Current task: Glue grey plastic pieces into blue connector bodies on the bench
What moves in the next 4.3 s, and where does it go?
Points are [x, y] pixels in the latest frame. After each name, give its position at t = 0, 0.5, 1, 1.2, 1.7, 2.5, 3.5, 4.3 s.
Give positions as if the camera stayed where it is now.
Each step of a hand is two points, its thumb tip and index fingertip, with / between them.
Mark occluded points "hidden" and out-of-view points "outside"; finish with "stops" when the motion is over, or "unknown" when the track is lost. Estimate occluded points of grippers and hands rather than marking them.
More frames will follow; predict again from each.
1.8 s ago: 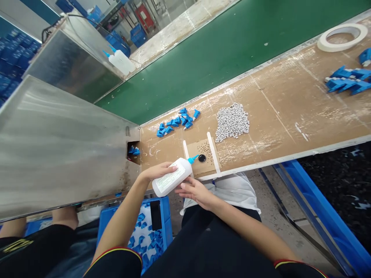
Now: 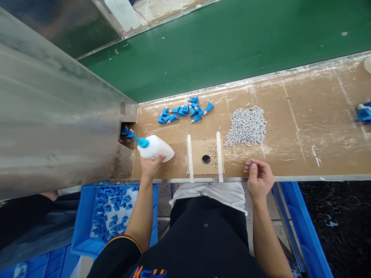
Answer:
white glue bottle with blue nozzle: [155, 149] [160, 154] [169, 156] [172, 154] [175, 148] [180, 146] [179, 149] [169, 159]
left hand: [166, 154]/[160, 147] [167, 159]/[161, 149] [170, 160]/[169, 155] [170, 156]/[174, 153] [179, 147]/[183, 149] [190, 152]/[194, 152] [190, 158]/[196, 154] [171, 162]/[177, 157]
right hand: [253, 163]/[249, 162] [252, 164]/[249, 162] [253, 164]/[250, 162] [253, 165]/[249, 163] [254, 168]/[248, 164] stops

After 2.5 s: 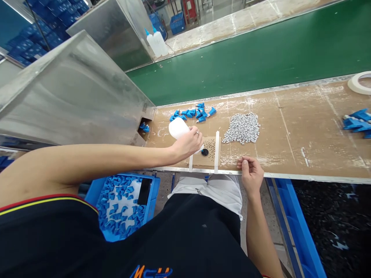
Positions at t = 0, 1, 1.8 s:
white glue bottle with blue nozzle: [184, 134] [183, 137] [174, 145]
left hand: [191, 139]/[195, 142] [191, 144]/[197, 143] [175, 148]/[180, 145]

